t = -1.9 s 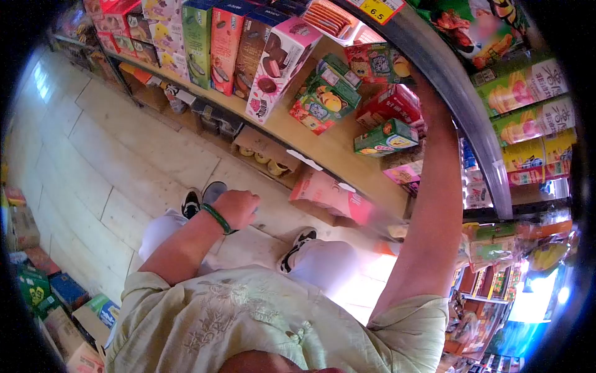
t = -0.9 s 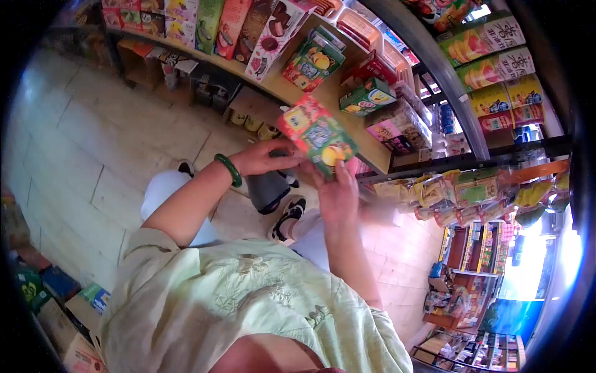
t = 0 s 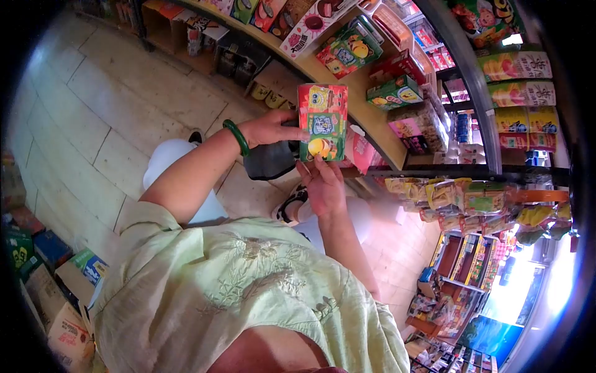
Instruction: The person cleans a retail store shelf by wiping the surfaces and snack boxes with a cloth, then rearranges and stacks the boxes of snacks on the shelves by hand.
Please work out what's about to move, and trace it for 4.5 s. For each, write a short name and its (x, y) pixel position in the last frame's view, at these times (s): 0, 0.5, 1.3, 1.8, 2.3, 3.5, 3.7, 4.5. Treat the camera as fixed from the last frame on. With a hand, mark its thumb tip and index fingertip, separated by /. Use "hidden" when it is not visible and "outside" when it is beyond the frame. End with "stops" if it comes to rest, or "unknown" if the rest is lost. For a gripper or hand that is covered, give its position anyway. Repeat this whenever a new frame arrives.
green and red snack box: (322, 122) (320, 114) (312, 146) (362, 119) (404, 126) (408, 113) stops
pair of green and red snack boxes: (349, 49) (349, 49) (349, 49) (349, 49) (349, 49) (349, 49) (350, 49) (356, 38)
gray cleaning cloth: (270, 159) (274, 158) (249, 145) (252, 138) (253, 138) (255, 143) (251, 138) (235, 112)
left hand: (306, 137)/(316, 126) (308, 129)/(317, 119) (294, 111)/(290, 122) (283, 94)/(279, 110) (284, 105)/(278, 115) (290, 123)/(285, 121) (289, 123)/(282, 120) (283, 132)/(276, 127)
right hand: (320, 157)/(321, 146) (320, 155)/(329, 137) (348, 152)/(346, 142) (372, 148)/(372, 138) (399, 149)/(404, 145) (342, 72)/(373, 62) (339, 59)/(358, 49) (361, 48)/(367, 20)

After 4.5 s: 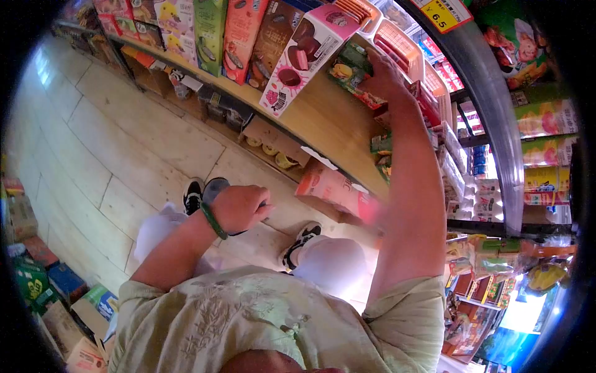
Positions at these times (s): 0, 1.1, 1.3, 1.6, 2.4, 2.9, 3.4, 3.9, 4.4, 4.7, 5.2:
green SpongeBob snack box: (382, 145) (382, 145) (382, 145) (382, 145) (407, 127) (369, 114) (348, 121) (352, 132) (352, 134) (358, 129) (365, 128)
gray cleaning cloth: (216, 190) (224, 189) (226, 194) (236, 199) (227, 196) stops
left hand: (270, 209)/(263, 202) (275, 212)/(266, 203) (280, 216)/(270, 208) (287, 223)/(278, 215) (279, 222)/(269, 211) (275, 223)/(266, 211) stops
right hand: (362, 84)/(367, 46) (334, 122)/(339, 101) (312, 203)/(310, 186) (397, 209)/(401, 199) (418, 139)/(432, 118) (396, 129)/(398, 121) (364, 148)/(375, 130) (364, 168)/(370, 155) (364, 169)/(374, 153) (382, 158)/(389, 144) (395, 150)/(403, 138)

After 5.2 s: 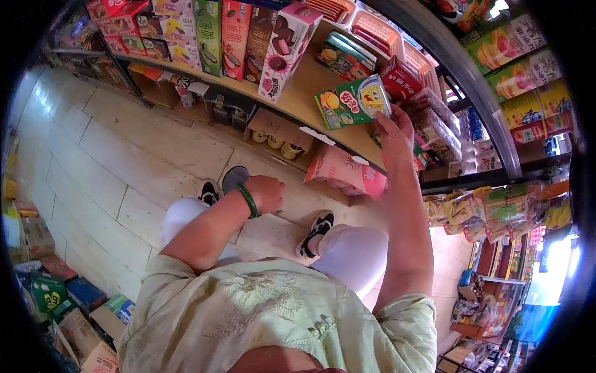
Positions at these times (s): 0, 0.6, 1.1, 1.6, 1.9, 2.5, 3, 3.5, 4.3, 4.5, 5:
green and red snack box: (416, 155) (416, 155) (416, 155) (416, 155) (416, 155) (416, 155) (416, 155) (407, 149) (348, 186) (325, 175) (311, 138)
green SpongeBob snack box: (352, 103) (356, 102) (357, 101) (355, 101) (354, 106) (364, 110) stops
gray cleaning cloth: (236, 179) (236, 178) (237, 178) (239, 178) (239, 177) (240, 177) (240, 179) (239, 178) (276, 209) (271, 206) (269, 190)
right hand: (380, 113)/(386, 103) (361, 118)/(376, 106) (351, 127)/(359, 117) (351, 130)/(357, 119) (350, 132)/(359, 121) (359, 138)/(368, 125) (419, 172)/(437, 164) (405, 167)/(415, 158) (370, 194)/(370, 186) (355, 184)/(355, 176) (359, 128)/(368, 121)

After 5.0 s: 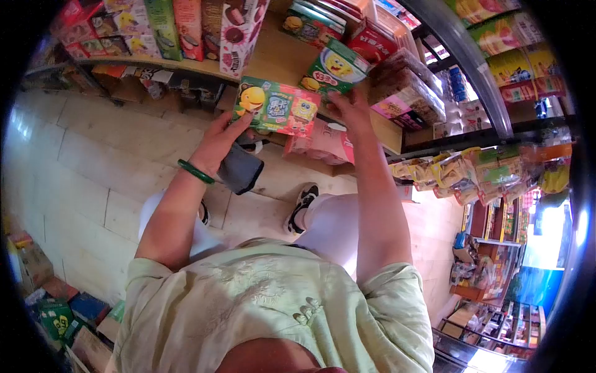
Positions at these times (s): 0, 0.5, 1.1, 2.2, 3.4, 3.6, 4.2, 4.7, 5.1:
green and red snack box: (276, 107) (288, 120) (288, 121) (302, 137) (312, 103) (312, 64) (305, 40) stops
green SpongeBob snack box: (335, 70) (398, 116) stops
gray cleaning cloth: (240, 169) (247, 173) (246, 172) (230, 150) (224, 188) (232, 177) (238, 169) (238, 169) (243, 169)
left hand: (248, 115)/(253, 119) (262, 125)/(263, 125) (264, 126)/(266, 127) (228, 119)/(228, 106) (242, 153)/(239, 148) (237, 146)/(236, 142) (247, 147)/(247, 141) (250, 150)/(250, 143) (251, 150)/(253, 143)
right hand: (331, 93)/(341, 85) (392, 133)/(396, 129) (389, 133)/(392, 127) (314, 151)/(319, 136) (338, 120)/(337, 111) (331, 80)/(338, 73) (319, 55)/(331, 50) (325, 60)/(333, 59) (313, 68)/(320, 65)

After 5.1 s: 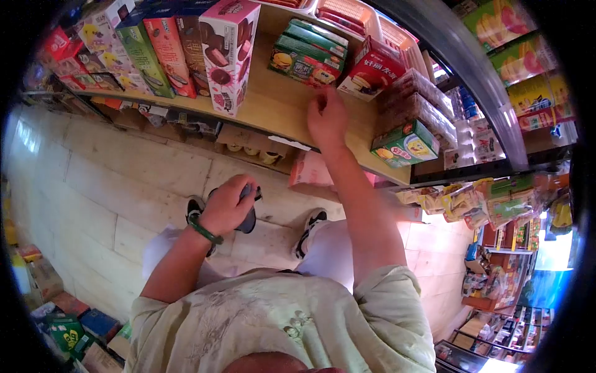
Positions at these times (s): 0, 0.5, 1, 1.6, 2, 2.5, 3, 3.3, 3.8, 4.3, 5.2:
green and red snack box: (304, 63) (304, 63) (304, 63) (307, 64) (309, 67) (312, 70) (320, 72) (318, 71) (318, 71) (318, 71) (321, 75)
pair of green and red snack boxes: (313, 42) (313, 42) (313, 42) (316, 40) (319, 41) (324, 44) (332, 46) (329, 46) (329, 46) (329, 46) (346, 56)
gray cleaning cloth: (245, 214) (280, 217) (286, 209) (290, 225) (288, 225) (286, 225) (286, 224) (286, 223) (304, 187) (269, 233) (282, 220)
left hand: (252, 195)/(253, 187) (296, 181)/(301, 171) (303, 15)/(278, 16) (313, 23)/(288, 15) (310, 25)/(296, 30) (315, 33)/(297, 37) (323, 35)/(305, 39) (301, 22)/(280, 11) (280, 192)/(278, 169) (267, 232)/(267, 207) (336, 80)/(358, 37)
right hand: (314, 100)/(322, 96) (269, 207)/(269, 184) (300, 217)/(301, 204) (307, 224)/(300, 214) (306, 225)/(297, 215) (304, 222)/(296, 214) (304, 222)/(297, 215) (303, 220)/(297, 214) (306, 190)/(312, 175) (271, 230)/(268, 222) (294, 230)/(289, 226)

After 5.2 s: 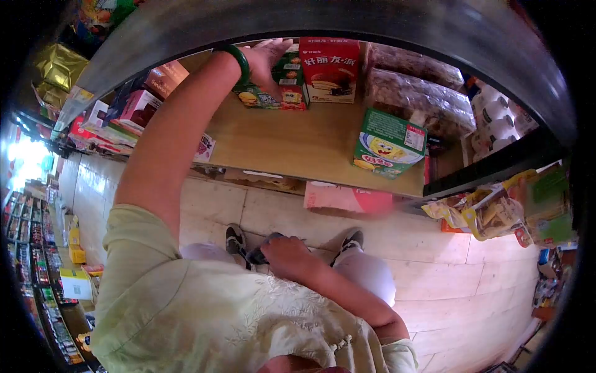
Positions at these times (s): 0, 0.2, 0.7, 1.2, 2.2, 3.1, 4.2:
green and red snack box: (275, 96) (275, 95) (276, 95) (264, 115) (270, 125) (255, 127) (255, 127)
pair of green and red snack boxes: (288, 64) (288, 64) (287, 65) (279, 84) (284, 90) (262, 88) (262, 88)
green SpongeBob snack box: (388, 144) (388, 144) (388, 144) (388, 144) (388, 144) (388, 144) (362, 168)
gray cleaning cloth: (263, 250) (262, 258) (259, 259) (256, 260) (254, 258) (244, 259) (220, 273)
left hand: (283, 97)/(296, 37) (271, 105)/(298, 50) (263, 98)/(287, 45) (248, 118)/(279, 61) (263, 130)/(279, 67) (250, 272)/(254, 257) (199, 258)/(211, 248)
right hand: (274, 260)/(272, 255) (278, 262)/(277, 257) (275, 264)/(273, 257) (273, 261)/(270, 258) (270, 262)/(269, 257) (228, 275)/(237, 270) (358, 190)/(370, 169)

